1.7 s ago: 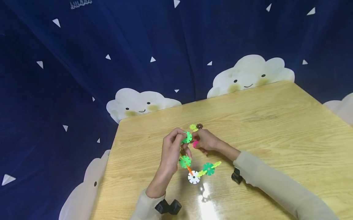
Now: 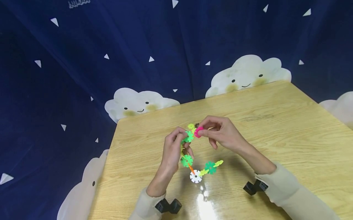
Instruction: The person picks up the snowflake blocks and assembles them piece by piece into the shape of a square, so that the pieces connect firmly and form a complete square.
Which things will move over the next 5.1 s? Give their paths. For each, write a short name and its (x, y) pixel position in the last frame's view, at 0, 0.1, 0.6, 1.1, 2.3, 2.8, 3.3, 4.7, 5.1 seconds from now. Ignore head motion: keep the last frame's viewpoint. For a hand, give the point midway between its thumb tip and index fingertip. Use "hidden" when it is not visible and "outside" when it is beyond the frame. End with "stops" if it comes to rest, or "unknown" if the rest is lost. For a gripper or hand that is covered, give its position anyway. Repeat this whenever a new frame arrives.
multicolored snowflake block assembly: (187, 161) (187, 162) (188, 163) (186, 165) (190, 164) (194, 167) (191, 167) (187, 167) (187, 166)
pink snowflake block: (199, 132) (199, 131) (198, 132) (197, 136) (196, 134) (193, 135) (193, 133) (190, 134) (189, 134)
left hand: (189, 136) (190, 137) (191, 138) (189, 139) (192, 136) (196, 136) (196, 135) (193, 134) (191, 134)
right hand: (200, 132) (200, 131) (200, 132) (198, 137) (198, 135) (194, 136) (196, 132) (200, 120) (198, 126)

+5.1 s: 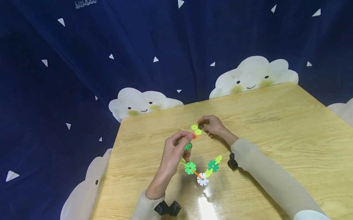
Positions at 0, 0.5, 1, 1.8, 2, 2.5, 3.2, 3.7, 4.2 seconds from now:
multicolored snowflake block assembly: (190, 168) (191, 168) (193, 169) (194, 168) (194, 168) (195, 170) (196, 171) (194, 173) (197, 170)
brown snowflake block: (201, 126) (204, 128) (210, 134) (206, 131) (206, 132) (203, 130) (201, 135) stops
right hand: (202, 127) (203, 128) (209, 130) (209, 129) (208, 130) (205, 126) (201, 130) stops

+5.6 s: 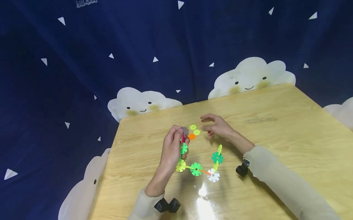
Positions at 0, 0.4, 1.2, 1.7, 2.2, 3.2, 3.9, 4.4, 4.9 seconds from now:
yellow snowflake block: (197, 132) (197, 132) (198, 132) (203, 134) (204, 130) (208, 126) (201, 132) (197, 131) (195, 135)
right hand: (203, 123) (200, 128) (199, 132) (204, 136) (204, 131) (209, 124) (204, 132) (200, 132) (200, 139)

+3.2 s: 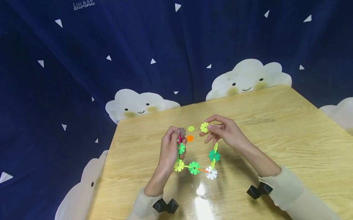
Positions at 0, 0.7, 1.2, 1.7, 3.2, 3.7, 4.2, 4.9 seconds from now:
multicolored snowflake block assembly: (194, 168) (197, 169) (197, 170) (198, 172) (193, 165) (182, 167) stops
brown snowflake block: (182, 132) (185, 132) (185, 134) (187, 135) (167, 145) (157, 141) stops
yellow snowflake block: (205, 127) (198, 133) (194, 133) (193, 136) (173, 138) (168, 138) stops
left hand: (182, 133) (185, 133) (187, 134) (187, 135) (176, 136) (166, 136) stops
right hand: (206, 126) (202, 133) (198, 134) (197, 140) (178, 142) (189, 120) (192, 134) (194, 141)

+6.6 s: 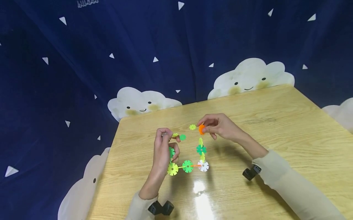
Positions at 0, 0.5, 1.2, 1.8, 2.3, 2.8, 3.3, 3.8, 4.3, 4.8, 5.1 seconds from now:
multicolored snowflake block assembly: (188, 166) (188, 167) (193, 168) (196, 169) (196, 169) (203, 164) (199, 166) (194, 170) (190, 172) (186, 173) (187, 173)
brown snowflake block: (163, 134) (163, 134) (169, 134) (171, 135) (171, 136) hidden hidden hidden hidden hidden hidden
yellow snowflake block: (175, 135) (175, 134) (181, 135) (182, 136) (183, 136) (187, 137) hidden hidden hidden hidden hidden
orange snowflake block: (202, 129) (201, 125) (190, 131) (188, 132) (187, 135) (191, 134) (185, 139) (179, 140) (174, 140) (169, 142) (170, 141)
left hand: (173, 133) (173, 133) (178, 132) (181, 133) (182, 133) (188, 134) (184, 136) (178, 138) (175, 138) (171, 139) (172, 139)
right hand: (201, 129) (203, 123) (193, 129) (192, 131) (193, 135) (194, 134) (187, 134) (200, 114) (188, 127) (193, 128) (194, 130)

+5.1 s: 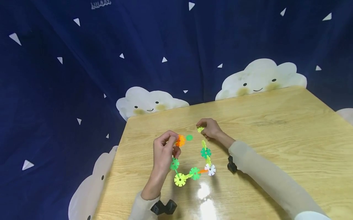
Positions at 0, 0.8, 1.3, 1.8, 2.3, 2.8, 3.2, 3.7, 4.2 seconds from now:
multicolored snowflake block assembly: (195, 174) (200, 172) (199, 173) (201, 172) (204, 174) (205, 176) (206, 176) (207, 176) (209, 174)
orange snowflake block: (180, 141) (185, 139) (185, 140) (187, 139) (191, 140) (193, 141) (194, 142) stops
yellow snowflake block: (200, 130) (208, 124) (212, 123) (207, 128) (204, 133) (202, 135) (200, 137) (194, 139) (192, 137)
left hand: (180, 139) (185, 138) (185, 138) (187, 138) (190, 138) (194, 139) (195, 140) (195, 140) (197, 137)
right hand: (201, 130) (208, 124) (211, 121) (209, 125) (206, 131) (205, 135) stops

